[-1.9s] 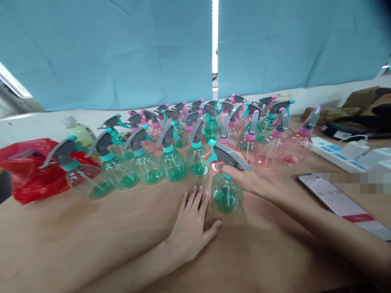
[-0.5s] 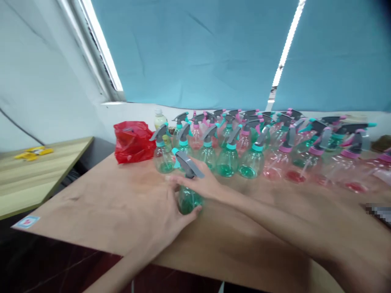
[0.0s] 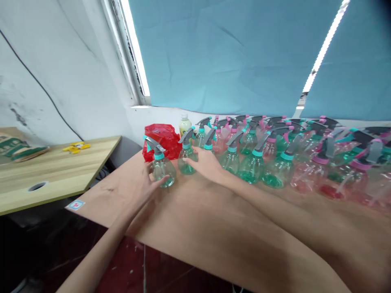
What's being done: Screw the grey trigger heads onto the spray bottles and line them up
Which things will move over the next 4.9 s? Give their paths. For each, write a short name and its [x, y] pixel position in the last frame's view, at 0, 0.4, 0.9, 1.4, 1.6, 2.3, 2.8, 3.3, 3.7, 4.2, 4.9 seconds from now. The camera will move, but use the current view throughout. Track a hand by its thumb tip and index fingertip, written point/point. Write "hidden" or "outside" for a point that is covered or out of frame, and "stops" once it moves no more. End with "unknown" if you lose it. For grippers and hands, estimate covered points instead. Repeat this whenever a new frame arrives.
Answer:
green spray bottle with grey trigger: [162, 167] [164, 161] [166, 155] [167, 151] stops
green spray bottle with grey trigger: [188, 156] [188, 156] [187, 158] [193, 182] [213, 194] [307, 202] [319, 197] [318, 196] [319, 196] [314, 197] [317, 197]
right hand: [186, 158]/[191, 148] [181, 154]/[191, 144] [179, 155]/[188, 145] [189, 186]/[187, 168] [219, 202]/[209, 180] [308, 178]/[300, 172] [309, 168]/[301, 166] [312, 166]/[305, 174] [312, 169]/[300, 168] [306, 176]/[295, 163] [307, 176]/[298, 162]

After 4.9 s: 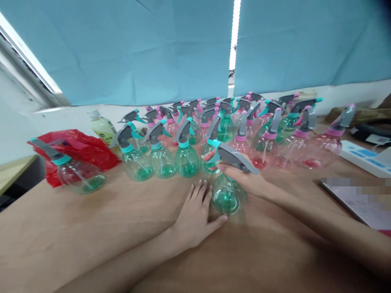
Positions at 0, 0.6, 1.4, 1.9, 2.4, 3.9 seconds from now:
right hand: [217, 169]/[206, 157] [215, 163]/[214, 163] [215, 163]/[218, 165] [216, 171]/[209, 153] [225, 173]/[210, 157] [223, 173]/[221, 170]

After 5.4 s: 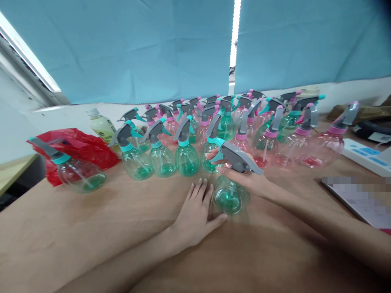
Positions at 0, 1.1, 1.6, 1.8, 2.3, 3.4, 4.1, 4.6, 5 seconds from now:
right hand: [219, 171]/[212, 153] [225, 172]/[223, 169] [225, 173]/[218, 165] [225, 173]/[213, 161] [223, 171]/[209, 152] [226, 171]/[214, 161] [226, 172]/[225, 169] [226, 172]/[215, 164] [224, 170]/[213, 155]

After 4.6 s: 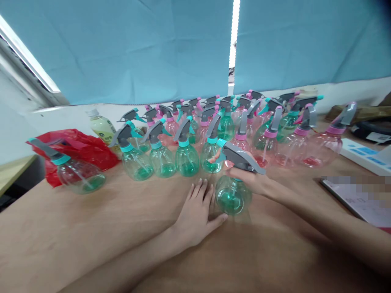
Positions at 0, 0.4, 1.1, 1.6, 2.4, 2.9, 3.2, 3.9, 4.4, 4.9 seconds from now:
green spray bottle with grey trigger: [233, 189] [232, 188] [213, 195] [112, 212] [107, 173] [106, 167] stops
green spray bottle with grey trigger: [135, 160] [135, 160] [135, 160] [135, 160] [135, 160] [135, 165] [129, 193] [228, 209] [243, 195] [239, 189]
left hand: [228, 216]/[213, 187] [227, 216]/[213, 187] [222, 219]/[204, 183] [127, 219]/[109, 198] [110, 177]/[93, 169] [103, 186]/[88, 172] [128, 212]/[110, 186] [249, 239]/[219, 196] [235, 225]/[227, 191] [230, 218]/[221, 186]
right hand: [226, 172]/[215, 164] [225, 170]/[213, 155] [202, 172]/[196, 160] [73, 234]/[91, 188] [117, 167]/[140, 148] [120, 168]/[139, 148] [111, 207]/[123, 178] [209, 194]/[204, 177] [228, 168]/[224, 166] [226, 165]/[226, 167]

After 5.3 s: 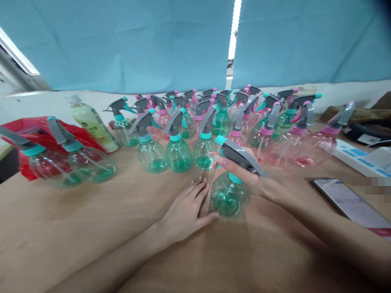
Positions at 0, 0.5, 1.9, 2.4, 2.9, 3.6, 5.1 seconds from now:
right hand: [215, 159]/[228, 173] [216, 162]/[213, 156] [227, 171]/[218, 165] [229, 169]/[228, 167] [230, 171]/[221, 167] [220, 171]/[208, 152] unknown

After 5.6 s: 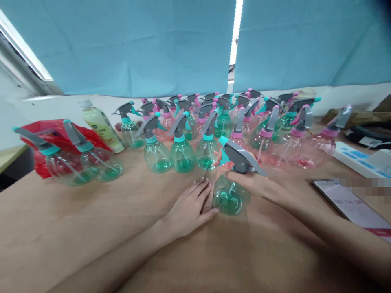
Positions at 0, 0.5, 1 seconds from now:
right hand: [230, 173]/[223, 166] [227, 174]/[213, 163] [223, 174]/[207, 148]

